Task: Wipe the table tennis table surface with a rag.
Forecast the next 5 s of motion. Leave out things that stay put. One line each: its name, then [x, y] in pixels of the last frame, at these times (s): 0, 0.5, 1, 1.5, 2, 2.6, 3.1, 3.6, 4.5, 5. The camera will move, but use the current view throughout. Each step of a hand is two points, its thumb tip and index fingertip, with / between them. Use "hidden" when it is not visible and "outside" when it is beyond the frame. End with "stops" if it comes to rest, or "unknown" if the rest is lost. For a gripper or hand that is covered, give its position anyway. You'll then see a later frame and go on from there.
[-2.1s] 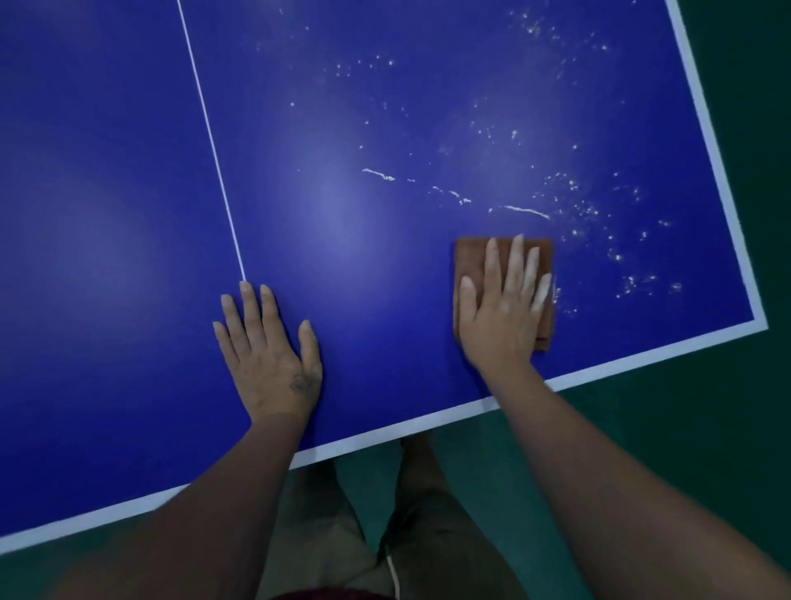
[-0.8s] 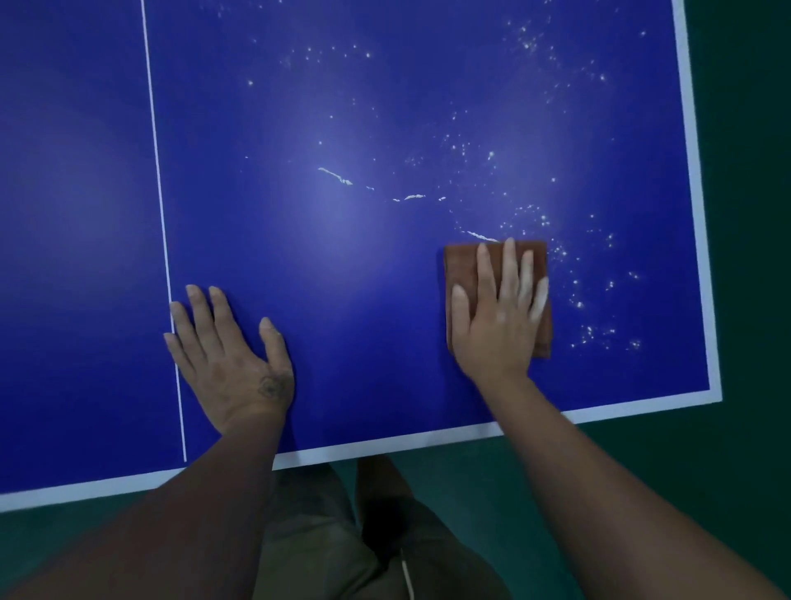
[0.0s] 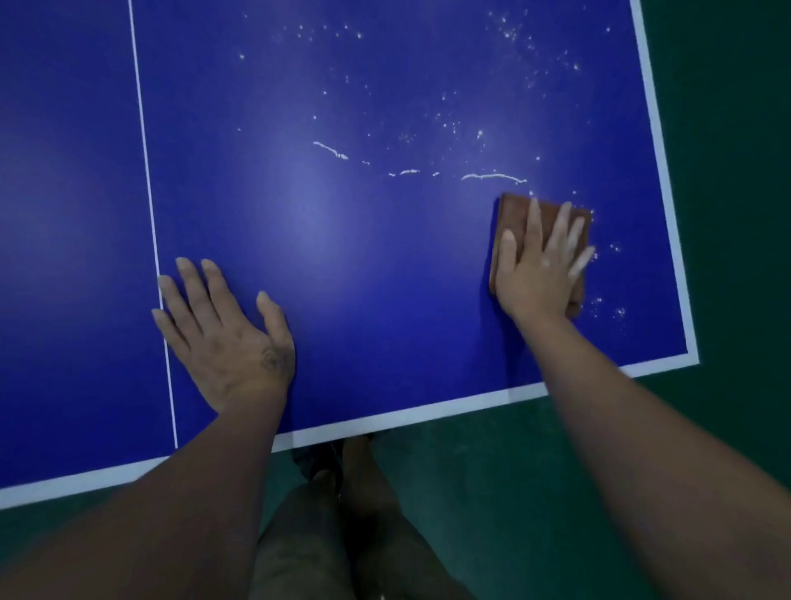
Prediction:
folded brown rag: [540, 254] [554, 355] [596, 240] [626, 315] [627, 212] [625, 223] [645, 297] [644, 175] [612, 232] [573, 120]
left hand: [255, 293]/[192, 265] [398, 325]/[375, 281] [458, 295]/[421, 255] [457, 291]/[420, 252] [452, 292]/[423, 251] [453, 292]/[426, 251] [525, 294]/[484, 285] [532, 299]/[487, 314] [528, 303]/[488, 316] [526, 305]/[486, 317]
right hand: [511, 236]/[538, 207] [524, 342]/[554, 311] [568, 226]/[590, 195] [594, 314]/[608, 276] [599, 210]/[611, 172] [596, 233]/[590, 192] [629, 326]/[607, 292] [627, 196]/[608, 160] [604, 264]/[574, 238] [560, 145]/[531, 113]

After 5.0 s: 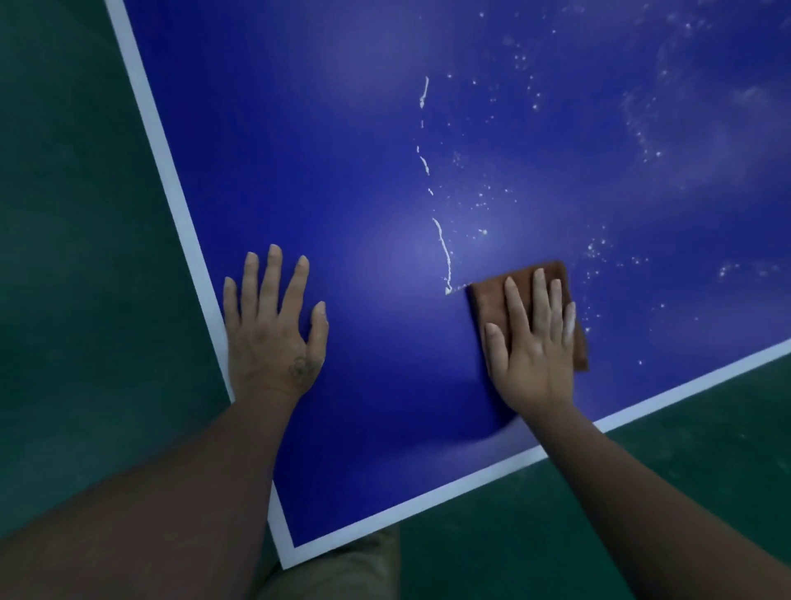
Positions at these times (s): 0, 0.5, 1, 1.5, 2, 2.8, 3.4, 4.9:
folded brown rag: [528, 325] [476, 307] [409, 347] [522, 251] [400, 275] [399, 223] [429, 195] [412, 75]
left hand: [313, 301]/[291, 255] [312, 301]/[290, 254] [293, 296]/[275, 256] [297, 298]/[274, 257] [290, 296]/[275, 257] [293, 304]/[277, 257] [322, 200]/[299, 183] [345, 182]/[305, 150]
right hand: [498, 318]/[521, 280] [443, 304]/[458, 260] [376, 349]/[383, 301] [488, 238]/[511, 201] [365, 275]/[370, 232] [359, 227]/[366, 182] [391, 198]/[395, 153] [375, 73]/[382, 30]

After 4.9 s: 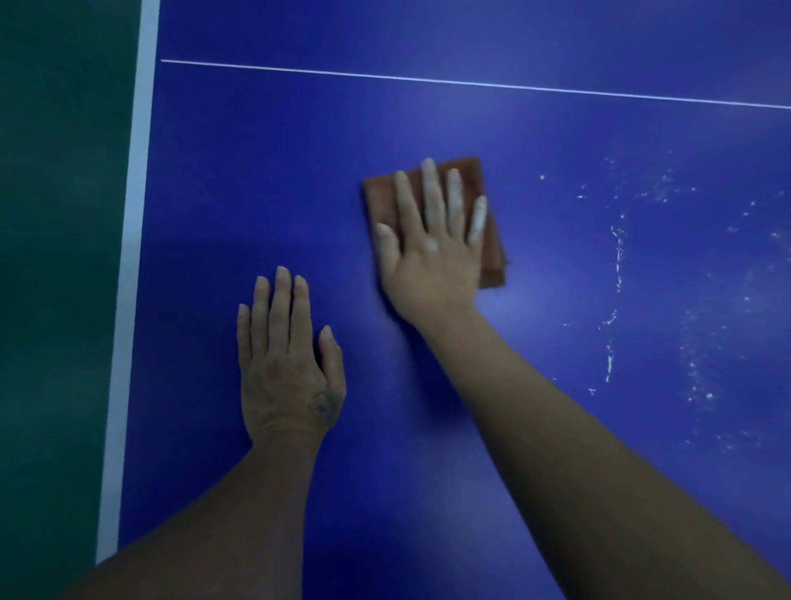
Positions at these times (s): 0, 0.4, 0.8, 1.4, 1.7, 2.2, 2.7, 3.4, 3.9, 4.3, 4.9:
folded brown rag: [434, 229] [593, 182] [487, 171] [555, 218] [629, 255] [562, 374] [646, 244] [622, 275] [521, 467] [584, 280] [601, 499]
left hand: [317, 327]/[283, 280] [317, 328]/[283, 281] [316, 330]/[282, 282] [317, 329]/[284, 281] [318, 329]/[286, 282] [371, 443]/[332, 392] stops
right hand: [391, 218]/[414, 173] [563, 154]/[593, 124] [444, 161]/[462, 117] [516, 202]/[551, 162] [594, 235]/[629, 199] [519, 366]/[540, 312] [610, 228]/[638, 187] [594, 249]/[629, 215] [475, 466]/[492, 409] [544, 272]/[563, 226] [559, 475]/[588, 429]

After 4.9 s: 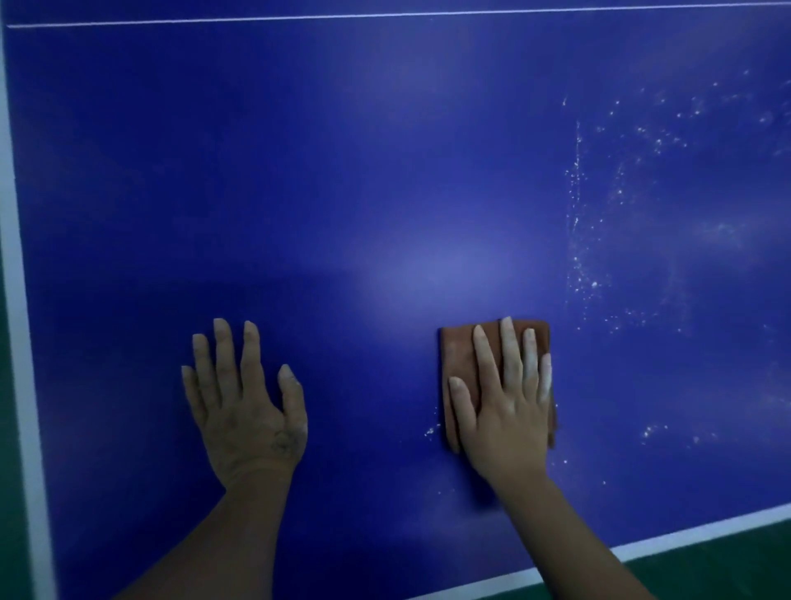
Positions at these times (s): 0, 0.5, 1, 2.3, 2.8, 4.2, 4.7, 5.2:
folded brown rag: [498, 386] [483, 382] [426, 348] [535, 468] [469, 527] [564, 475] [660, 500] [643, 417]
left hand: [277, 368]/[236, 328] [277, 367]/[234, 327] [278, 369]/[235, 329] [267, 519]/[239, 466] [265, 517]/[241, 468] [435, 466]/[395, 432] stops
right hand: [461, 373]/[485, 329] [449, 367]/[476, 323] [388, 332]/[421, 290] [501, 445]/[544, 412] [431, 517]/[446, 465] [527, 474]/[535, 426] [622, 482]/[647, 440] [607, 406]/[625, 364]

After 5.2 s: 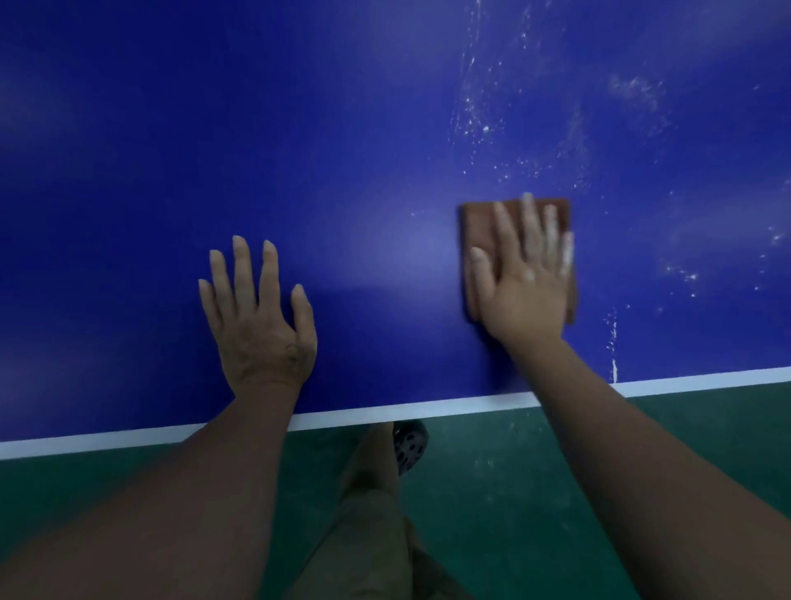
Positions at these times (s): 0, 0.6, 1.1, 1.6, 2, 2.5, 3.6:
folded brown rag: [518, 261] [408, 224] [508, 219] [519, 165] [446, 182] [587, 121] [429, 14]
left hand: [290, 287]/[253, 245] [291, 292]/[254, 247] [291, 291]/[254, 248] [303, 259]/[263, 221] [340, 71]/[309, 56] [373, 85]/[322, 49] [362, 93]/[324, 56]
right hand: [482, 248]/[505, 206] [369, 221]/[380, 171] [475, 197]/[508, 161] [481, 154]/[508, 109] [405, 169]/[425, 125] [554, 100]/[584, 65] outside

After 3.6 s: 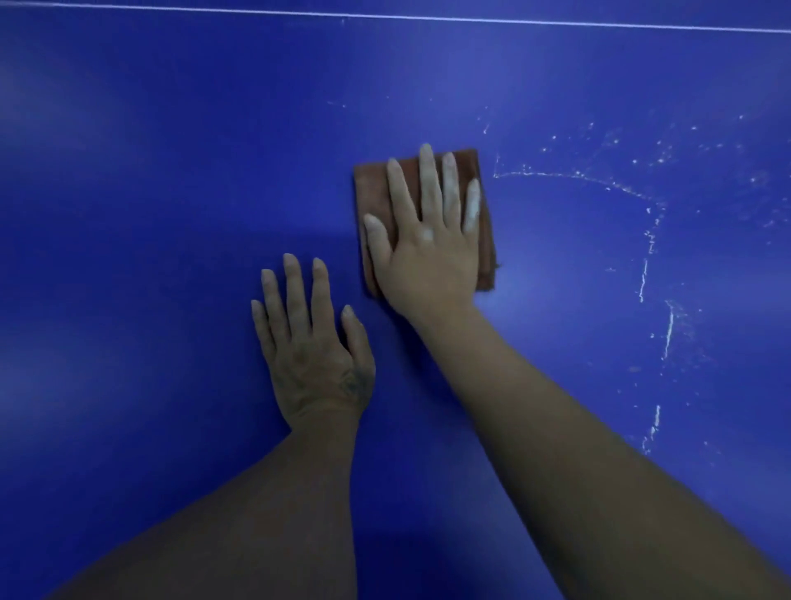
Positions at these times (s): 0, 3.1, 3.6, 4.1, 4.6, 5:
folded brown rag: [425, 224] [437, 156] [660, 205] [520, 209] [621, 388] [590, 273]
right hand: [378, 208]/[405, 161] [399, 133]/[430, 87] [622, 176]/[664, 140] [477, 200]/[495, 150] [584, 356]/[625, 320] [562, 238]/[613, 210]

